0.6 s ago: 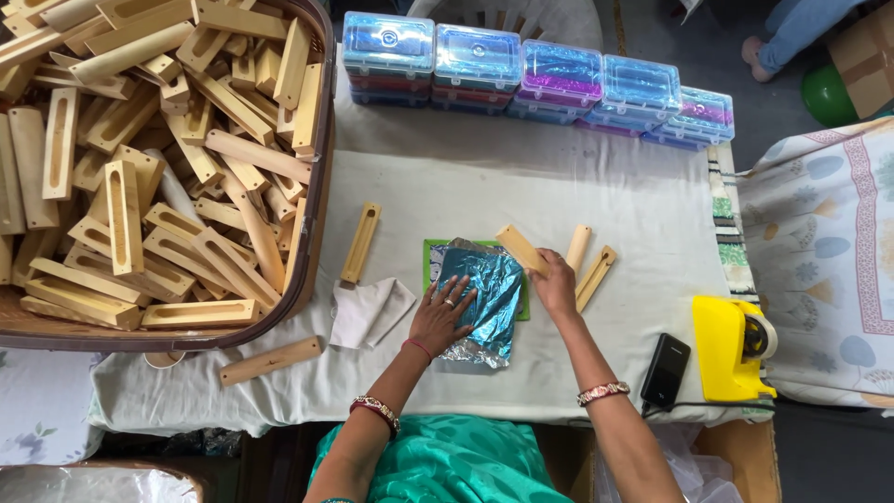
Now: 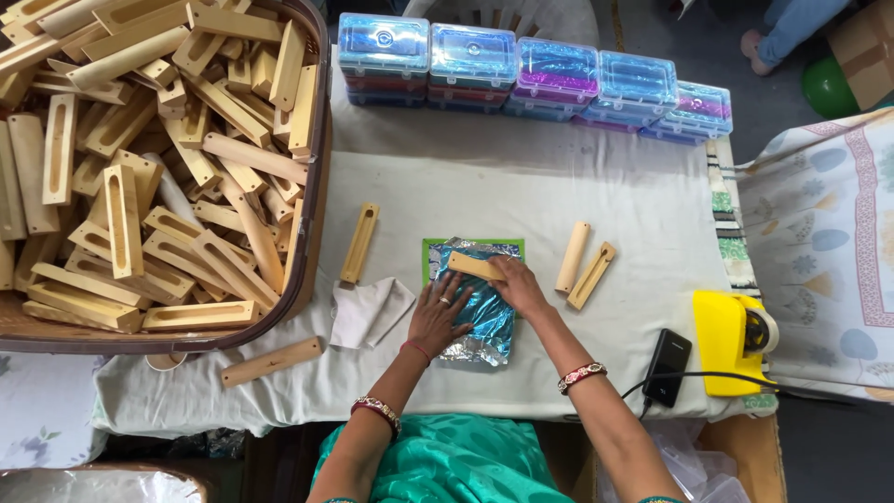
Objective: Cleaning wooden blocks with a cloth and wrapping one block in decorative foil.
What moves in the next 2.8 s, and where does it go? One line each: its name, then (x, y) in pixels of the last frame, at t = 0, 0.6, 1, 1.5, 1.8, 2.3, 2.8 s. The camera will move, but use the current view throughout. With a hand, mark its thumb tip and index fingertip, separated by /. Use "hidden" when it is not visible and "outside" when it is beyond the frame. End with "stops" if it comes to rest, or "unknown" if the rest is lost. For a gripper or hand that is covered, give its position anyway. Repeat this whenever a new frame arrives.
right hand: (490, 282)/(491, 260) (488, 279)/(486, 256) (489, 280)/(487, 255) (489, 275)/(484, 250) (485, 275)/(481, 249) (504, 313)/(507, 299) (508, 350)/(507, 333)

